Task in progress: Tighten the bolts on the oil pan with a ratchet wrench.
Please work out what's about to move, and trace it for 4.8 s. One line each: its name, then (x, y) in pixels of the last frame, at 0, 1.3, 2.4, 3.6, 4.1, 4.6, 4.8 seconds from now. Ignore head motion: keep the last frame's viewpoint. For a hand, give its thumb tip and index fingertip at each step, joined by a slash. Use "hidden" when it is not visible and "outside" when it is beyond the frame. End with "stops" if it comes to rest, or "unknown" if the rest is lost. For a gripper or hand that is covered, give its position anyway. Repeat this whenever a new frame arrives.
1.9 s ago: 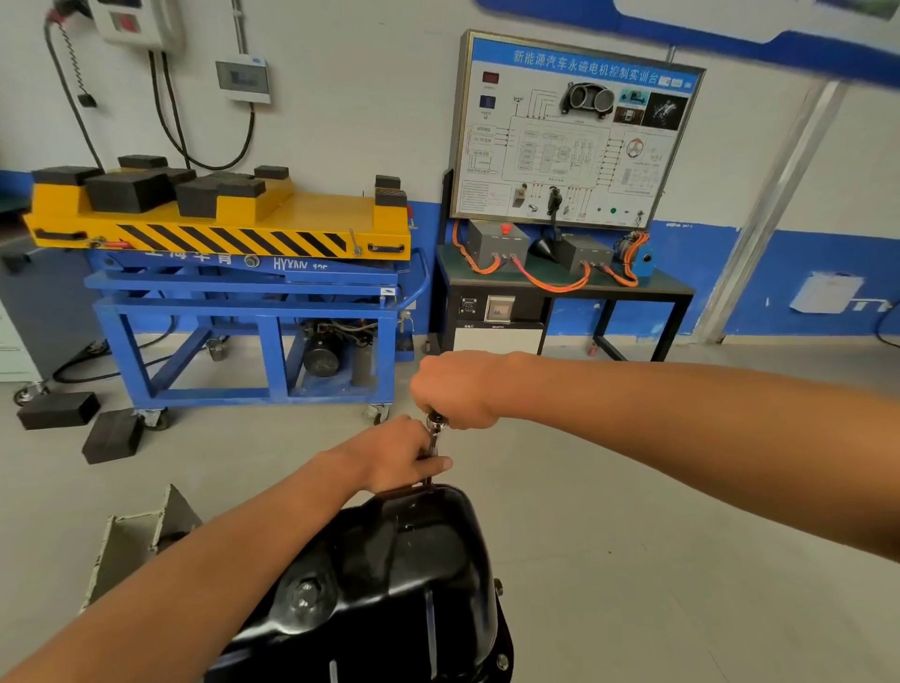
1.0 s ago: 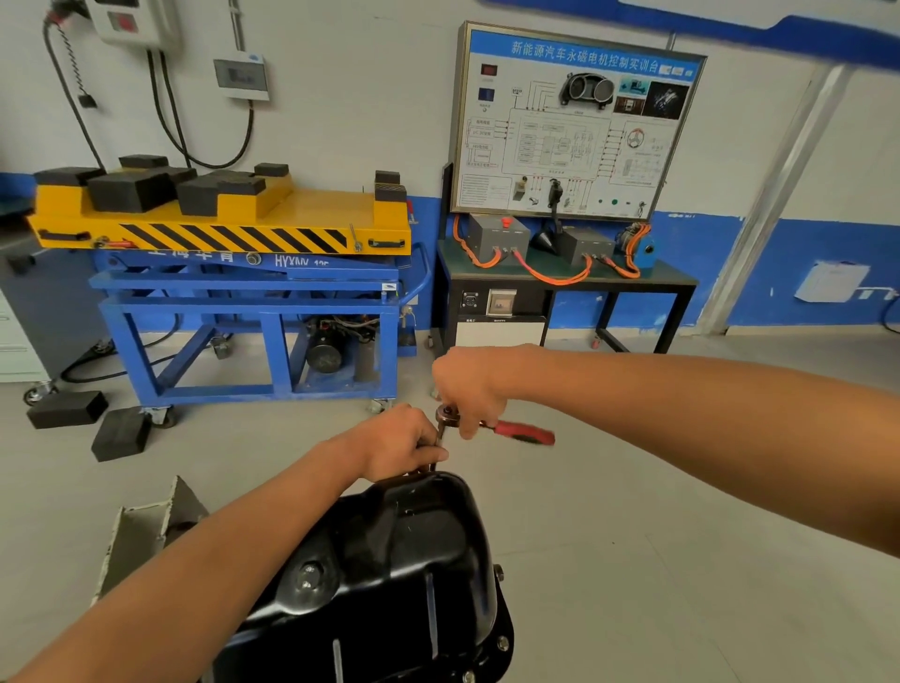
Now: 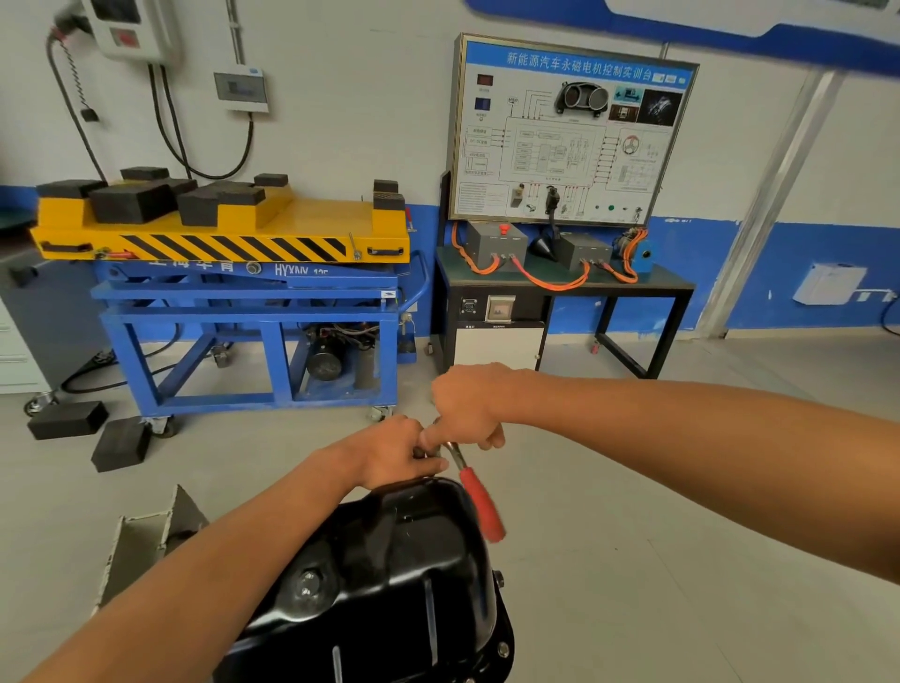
red-handled ratchet wrench: (467, 476) (435, 421) (430, 419) (470, 455) (428, 422) (426, 424) (474, 467)
right hand: (425, 435)/(470, 435) (438, 434)/(448, 423) (447, 401)/(436, 413) (450, 425)/(452, 413) (457, 398)/(446, 409) (447, 414)/(446, 418) (420, 434)/(451, 422)

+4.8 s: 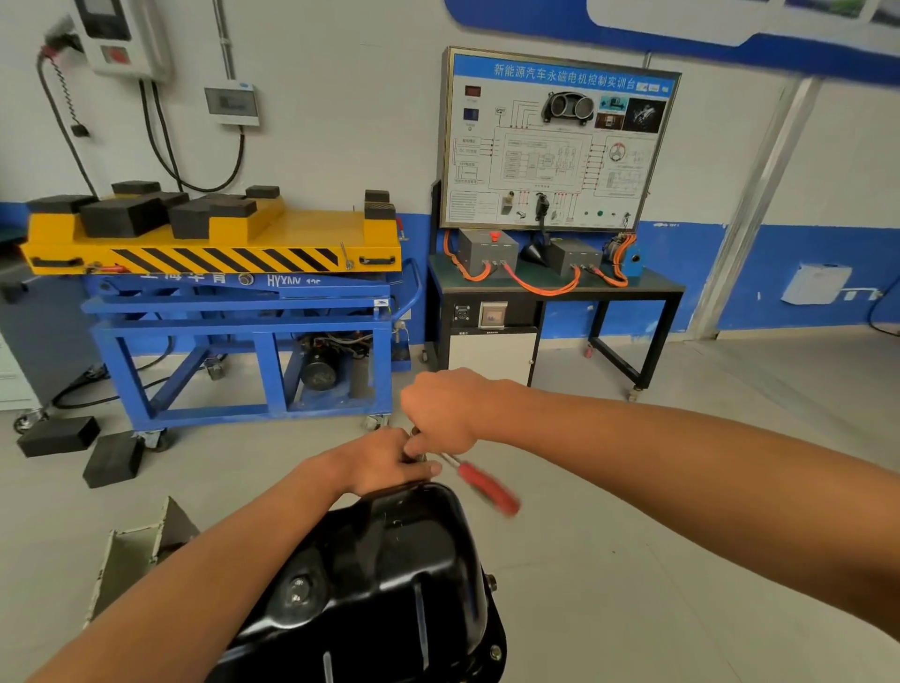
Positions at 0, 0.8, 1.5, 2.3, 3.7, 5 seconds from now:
red-handled ratchet wrench: (463, 470) (415, 426) (415, 431) (421, 426) (416, 430) (401, 486)
right hand: (409, 439)/(438, 426) (443, 416)/(427, 420) (419, 437)/(435, 421) (451, 406)/(443, 416) (429, 432)/(441, 421) (408, 445)/(432, 447)

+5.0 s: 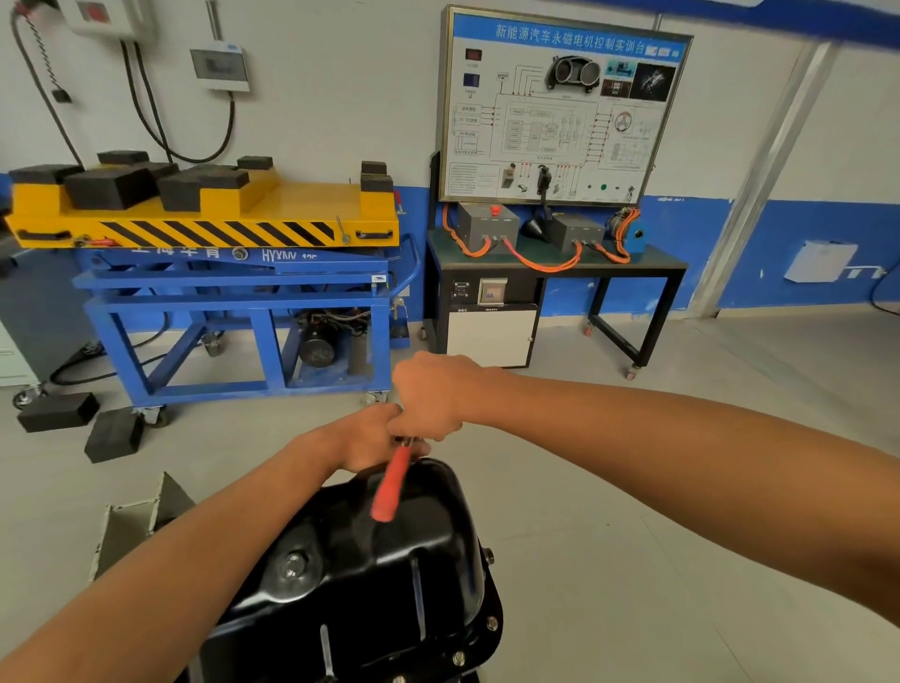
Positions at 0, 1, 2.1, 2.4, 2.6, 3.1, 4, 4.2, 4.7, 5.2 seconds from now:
red-handled ratchet wrench: (398, 462) (400, 398) (382, 451) (424, 458) (412, 418) (401, 400) (446, 448) (410, 411) (406, 402) (408, 411)
left hand: (430, 445)/(420, 444) (424, 444)/(409, 455) (422, 449)/(419, 452) (429, 445)/(420, 453) (430, 443)/(403, 463) (424, 444)/(410, 466) (429, 442)/(434, 440) (429, 443)/(415, 460) (428, 443)/(405, 465) (429, 445)/(406, 462)
right hand: (405, 421)/(429, 423) (426, 401)/(419, 414) (383, 419)/(388, 423) (403, 428)/(434, 423) (421, 385)/(414, 386) (440, 393)/(420, 409) (396, 412)/(430, 417) (413, 417)/(435, 405) (425, 395)/(422, 403) (417, 412)/(419, 392)

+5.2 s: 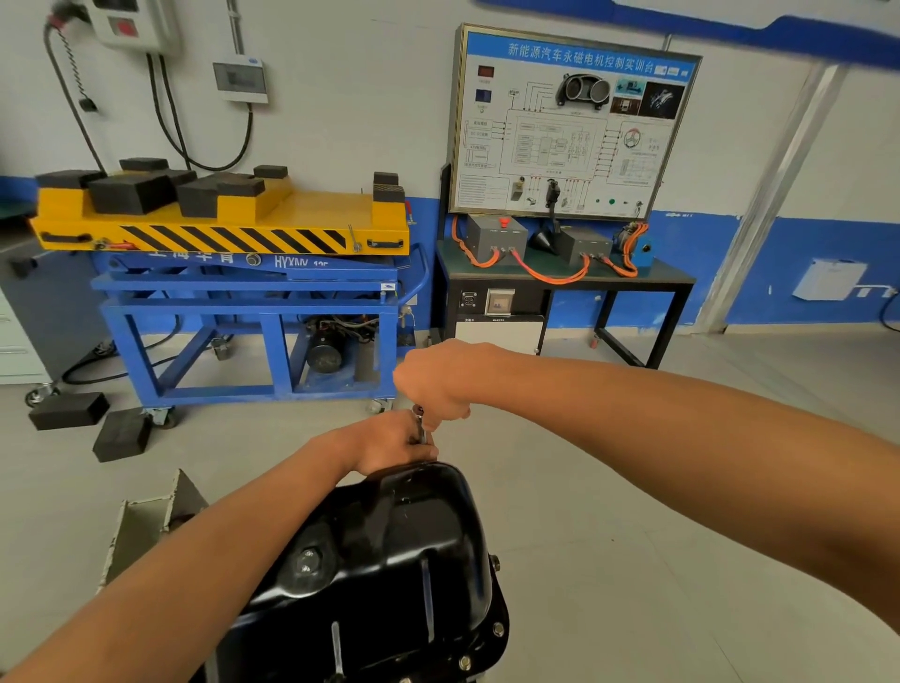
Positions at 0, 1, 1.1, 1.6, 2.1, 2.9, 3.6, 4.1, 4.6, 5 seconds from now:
red-handled ratchet wrench: (419, 415) (476, 398) (497, 425) (483, 461) (462, 478) (409, 430) (418, 451) (448, 443) (429, 404) (440, 399)
left hand: (439, 450)/(416, 466) (450, 425)/(442, 435) (461, 425)/(456, 438) (456, 447)/(464, 458) (439, 448)/(439, 456) (398, 434)/(413, 423) (425, 474)/(422, 450) (447, 468)/(458, 437) (410, 407)/(424, 395) (417, 392)/(428, 391)
right hand: (428, 417)/(432, 397) (435, 390)/(472, 389) (449, 402)/(477, 401) (449, 421)/(466, 428) (445, 424)/(463, 442) (428, 403)/(444, 437) (444, 406)/(453, 431) (468, 402)/(472, 432) (452, 408)/(474, 441) (456, 410)/(473, 438)

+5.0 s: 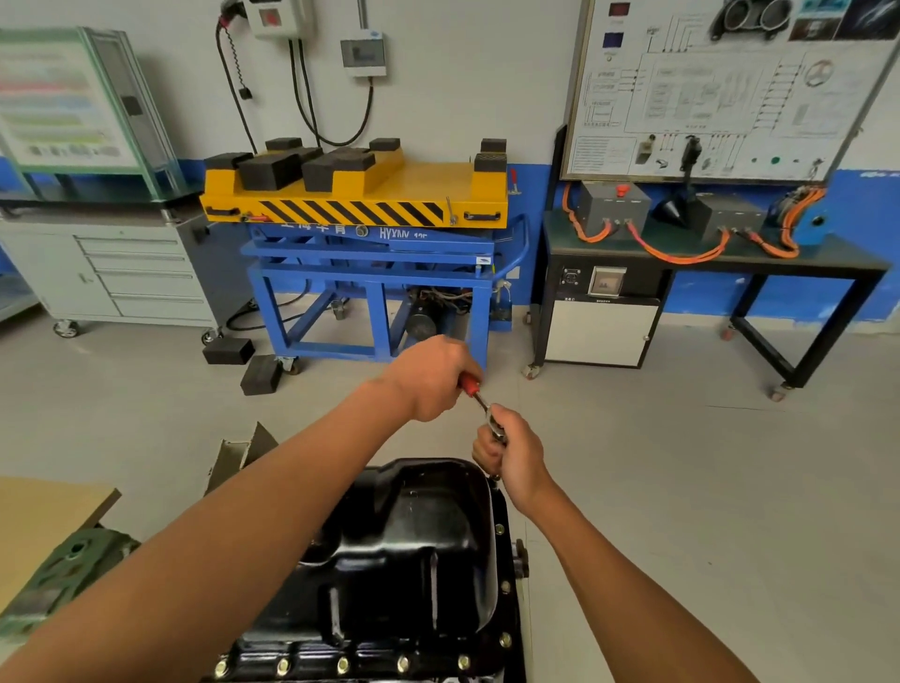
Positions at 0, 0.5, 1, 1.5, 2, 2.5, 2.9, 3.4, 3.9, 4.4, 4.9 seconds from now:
red-handled ratchet wrench: (477, 394) (470, 455) (451, 418) (475, 389) (455, 410) (472, 462) (444, 404) (445, 414) (463, 477) (464, 471) (437, 408)
left hand: (457, 382)/(470, 383) (477, 496)/(449, 482) (418, 434)/(442, 412) (447, 372)/(473, 362) (428, 427)/(401, 416) (477, 518)/(415, 499) (411, 410)/(418, 397) (414, 419)/(414, 406) (468, 538)/(408, 516) (459, 537)/(407, 502) (400, 408)/(400, 392)
right hand: (490, 409)/(501, 442) (497, 400)/(497, 436) (496, 406)/(504, 443) (484, 412)/(496, 442) (502, 399)/(507, 437) (489, 400)/(491, 439) (485, 407)/(497, 444) (486, 414)/(499, 452) (482, 410)/(482, 451) stops

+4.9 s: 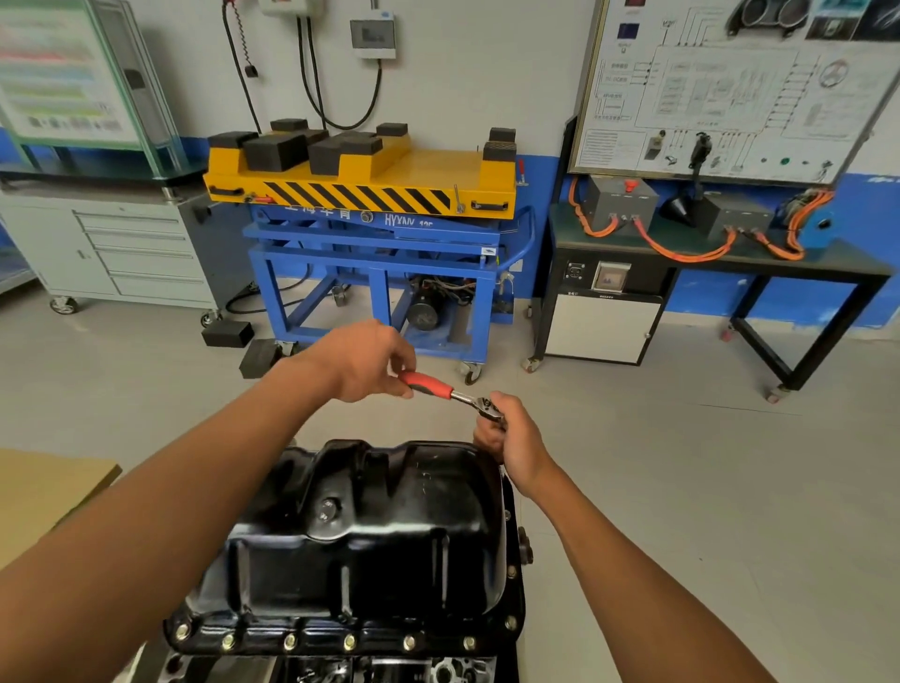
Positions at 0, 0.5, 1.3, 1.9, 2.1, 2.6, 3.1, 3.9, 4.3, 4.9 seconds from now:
red-handled ratchet wrench: (450, 393) (461, 405) (482, 449) (459, 417) (460, 397) (473, 439) (487, 452) (472, 388) (486, 439) (472, 411)
left hand: (412, 392)/(412, 375) (431, 417)/(425, 409) (493, 491)/(447, 476) (429, 428)/(425, 415) (429, 396)/(439, 375) (461, 470)/(449, 447) (495, 496)/(483, 454) (443, 381)/(449, 359) (487, 481)/(490, 413) (426, 426)/(437, 396)
right hand: (490, 396)/(500, 433) (510, 379)/(507, 433) (503, 434)/(499, 431) (502, 445)/(501, 443) (496, 446)/(501, 445) (500, 442)/(508, 441) (497, 438)/(507, 441) (507, 436)/(498, 441) stops

